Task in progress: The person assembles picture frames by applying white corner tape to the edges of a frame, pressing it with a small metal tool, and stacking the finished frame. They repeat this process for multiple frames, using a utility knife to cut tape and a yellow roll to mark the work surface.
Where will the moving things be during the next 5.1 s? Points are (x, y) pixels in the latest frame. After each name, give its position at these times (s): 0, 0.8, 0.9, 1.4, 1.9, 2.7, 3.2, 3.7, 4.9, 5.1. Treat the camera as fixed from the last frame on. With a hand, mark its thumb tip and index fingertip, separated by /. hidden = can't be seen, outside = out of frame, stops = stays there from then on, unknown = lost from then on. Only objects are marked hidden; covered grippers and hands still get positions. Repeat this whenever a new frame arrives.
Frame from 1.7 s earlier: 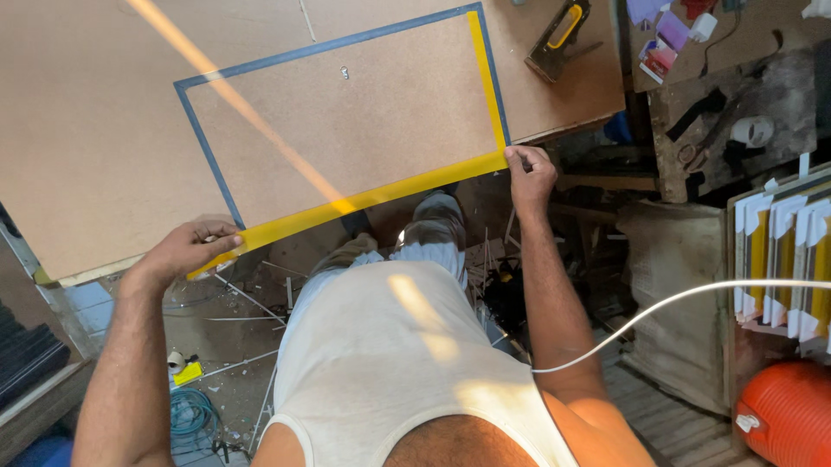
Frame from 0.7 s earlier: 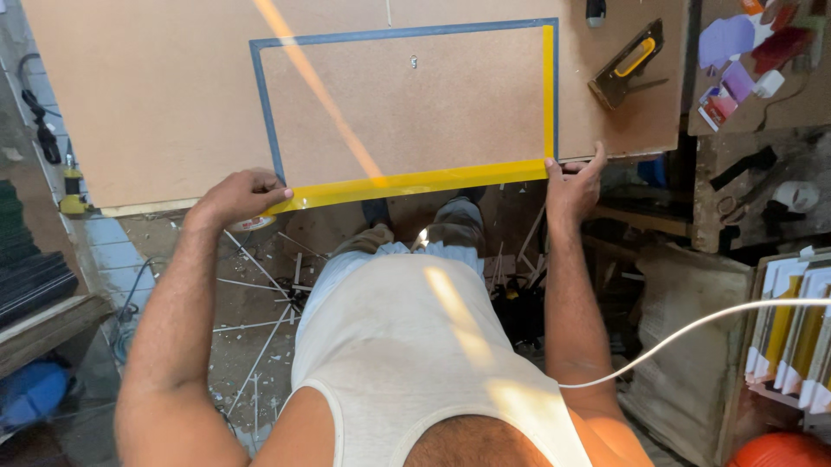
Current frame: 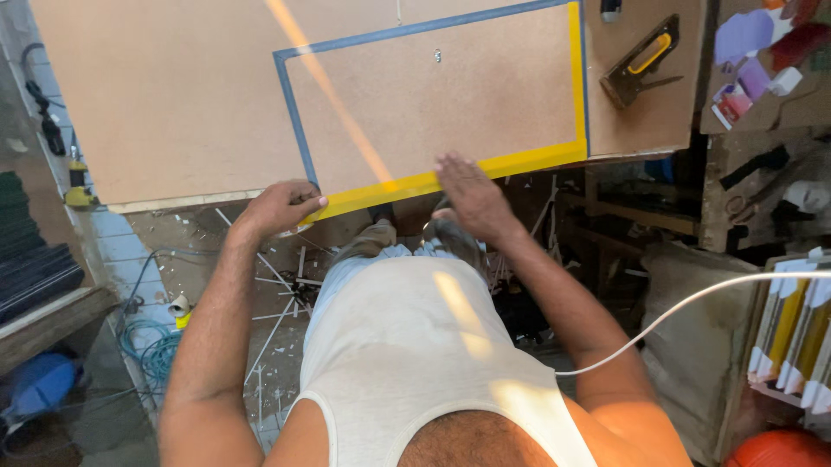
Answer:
yellow tape roll: (293, 227) hidden hidden hidden hidden (262, 203) (306, 183) (319, 182) (309, 203) (337, 211)
black utility knife: (610, 8) outside outside (370, 174) (361, 247) (410, 68) stops
left hand: (327, 200)/(318, 203) (334, 190)/(319, 192) (334, 193)/(322, 191) (321, 200)/(317, 194) (310, 201)/(309, 198) (320, 217)/(284, 192) (352, 205)/(341, 185) (355, 197)/(349, 173) (323, 188)/(298, 178) (350, 204)/(332, 189)
right hand: (434, 216)/(441, 162) outside outside (359, 192)/(356, 167) (332, 266)/(327, 236) (326, 211)/(291, 199) (519, 167)/(505, 149) (431, 184)/(408, 172) (514, 158)/(521, 152) (399, 174)/(393, 156)

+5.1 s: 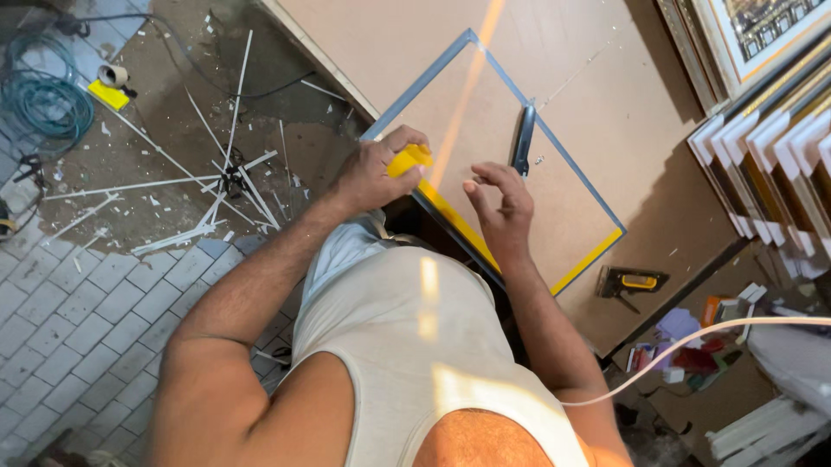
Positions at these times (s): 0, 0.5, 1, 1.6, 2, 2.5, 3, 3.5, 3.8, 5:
yellow tape roll: (406, 162) (381, 157) (356, 152) (356, 149) (354, 145) (356, 151) (347, 164) (349, 161) (329, 132) (348, 123)
black utility knife: (523, 139) (523, 139) (523, 139) (523, 139) (523, 139) (525, 124) (396, 165) (395, 169) (472, 153) hidden
left hand: (420, 168)/(421, 146) (400, 161)/(389, 130) (373, 139)/(372, 142) (375, 133)/(370, 139) (374, 131)/(369, 138) (375, 137)/(366, 147) (370, 141)/(365, 145) (367, 143)/(363, 143) (344, 139)/(331, 124) (371, 124)/(343, 95)
right hand: (467, 188)/(477, 173) (448, 111)/(459, 115) (462, 29)/(470, 32) (463, 31)/(473, 35) (424, 80)/(475, 21) (496, 128)/(546, 103) (396, 174)/(399, 156) (396, 178)/(401, 161) (463, 163)/(478, 149) (361, 159)/(372, 116)

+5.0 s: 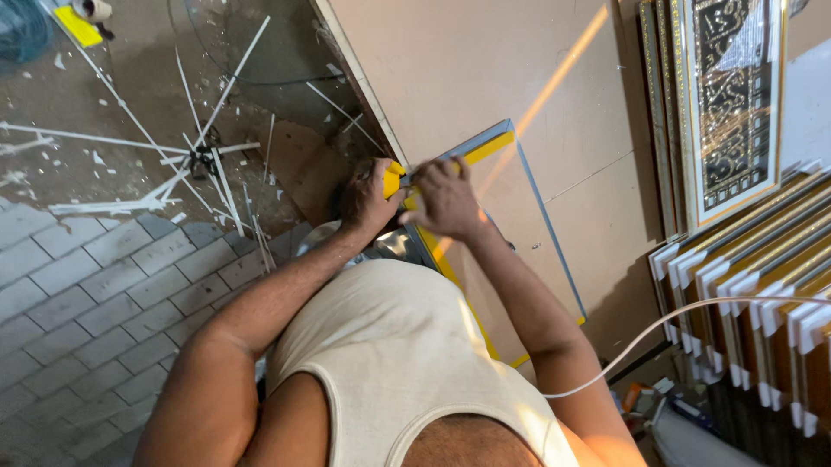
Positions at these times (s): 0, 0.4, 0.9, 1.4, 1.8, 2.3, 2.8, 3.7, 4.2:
yellow tape roll: (391, 179) (445, 197) (518, 254) (510, 171) (515, 176) hidden hidden hidden hidden
left hand: (412, 186)/(396, 154) (459, 205)/(460, 183) (530, 281)/(550, 261) (528, 191)/(528, 179) (531, 195)/(530, 184) (532, 187)/(531, 180) (538, 203)/(537, 184) (511, 133)/(513, 129) (506, 130)/(510, 132)
right hand: (396, 218)/(414, 179) (472, 217)/(490, 196) (554, 296)/(554, 298) (598, 331)/(596, 335) (598, 330)/(595, 332) (586, 310)/(618, 324) (557, 286)/(605, 314) (554, 277)/(602, 306) (569, 268)/(605, 304)

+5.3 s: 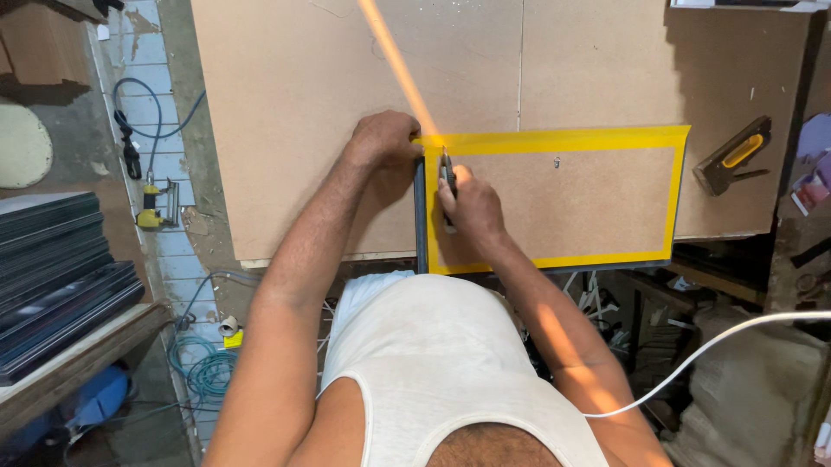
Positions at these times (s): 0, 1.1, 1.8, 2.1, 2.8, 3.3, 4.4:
picture frame with brown backing: (551, 201) (551, 201) (550, 204) (553, 204) (569, 200) (592, 212) (683, 214)
black utility knife: (447, 182) (476, 195) (485, 206) (485, 206) (485, 206) (485, 206) (692, 90)
left hand: (419, 152)/(415, 140) (386, 126)/(393, 112) (464, 148)/(460, 140) (468, 138)/(461, 137) (472, 136)/(465, 135) (486, 140)/(476, 137) (747, 144)/(756, 102)
right hand: (438, 181)/(453, 179) (467, 207)/(487, 187) (570, 160)/(577, 137) (664, 141)/(669, 132) (606, 144)/(612, 135) (680, 144)/(694, 137) (819, 143)/outside

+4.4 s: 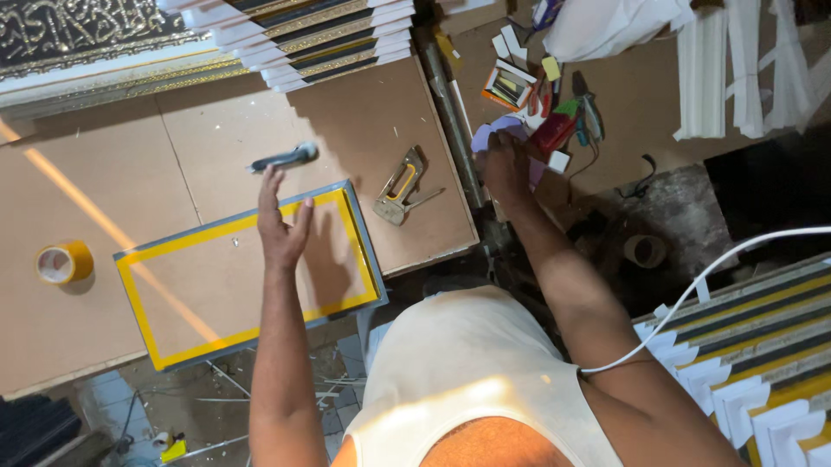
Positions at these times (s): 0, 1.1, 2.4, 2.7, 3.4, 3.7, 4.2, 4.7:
picture frame with brown backing: (249, 275) (150, 310) (132, 294) (140, 286) (165, 321) (210, 312) (220, 307) (223, 307)
black utility knife: (284, 160) (303, 117) stops
metal staple gun with yellow grip: (401, 185) (401, 185) (401, 185) (401, 185) (401, 185) (401, 185) (401, 185) (408, 211)
white paper corner protector: hidden (489, 134) (293, 197) (285, 200) (310, 268) (324, 258) (337, 247) (339, 244)
left hand: (312, 195)/(281, 165) (209, 292)/(211, 252) (263, 214)/(249, 197) (269, 209)/(259, 199) (215, 334)/(194, 297) (285, 316)/(272, 287) (346, 267)/(335, 242) (347, 261)/(335, 247)
right hand: (469, 155)/(489, 140) (470, 152)/(477, 146) (316, 203)/(324, 193) (306, 203)/(314, 191) (315, 275)/(321, 257) (337, 263)/(331, 259) (343, 257)/(333, 251) (398, 237)/(397, 212)

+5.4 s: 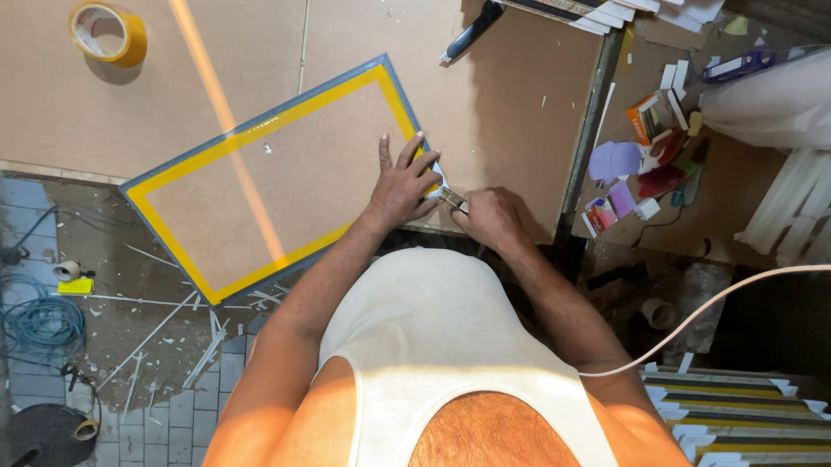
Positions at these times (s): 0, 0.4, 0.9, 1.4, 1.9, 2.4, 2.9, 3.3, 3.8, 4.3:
picture frame with brown backing: (286, 179) (285, 181) (283, 183) (414, 328) (442, 216) (450, 347) (481, 401) (421, 360) (455, 413) (310, 207)
metal staple gun with yellow grip: (460, 204) (459, 201) (518, 178) stops
white paper corner protector: (438, 182) (436, 180) (429, 183) (561, 207) hidden hidden hidden hidden hidden (238, 75)
white paper corner protector: hidden hidden hidden hidden (628, 157) (650, 77) (568, 171) (595, 227) (574, 381) (455, 231)
left hand: (438, 201)/(436, 183) (440, 203)/(438, 182) (164, 233)/(117, 234) outside/(369, 463) (412, 270)/(365, 275) (584, 221)/(586, 215) (597, 232)/(649, 225) (580, 274)/(604, 240) outside/(414, 460) (417, 278)/(417, 248)
right hand: (453, 212)/(469, 210) (443, 205)/(462, 207) (435, 210)/(431, 188) (449, 175)/(445, 148) (614, 161)/(615, 161) (692, 104)/(694, 96) (541, 147)/(580, 122) (583, 208)/(643, 187) (573, 413)/(591, 357) (465, 234)/(462, 230)

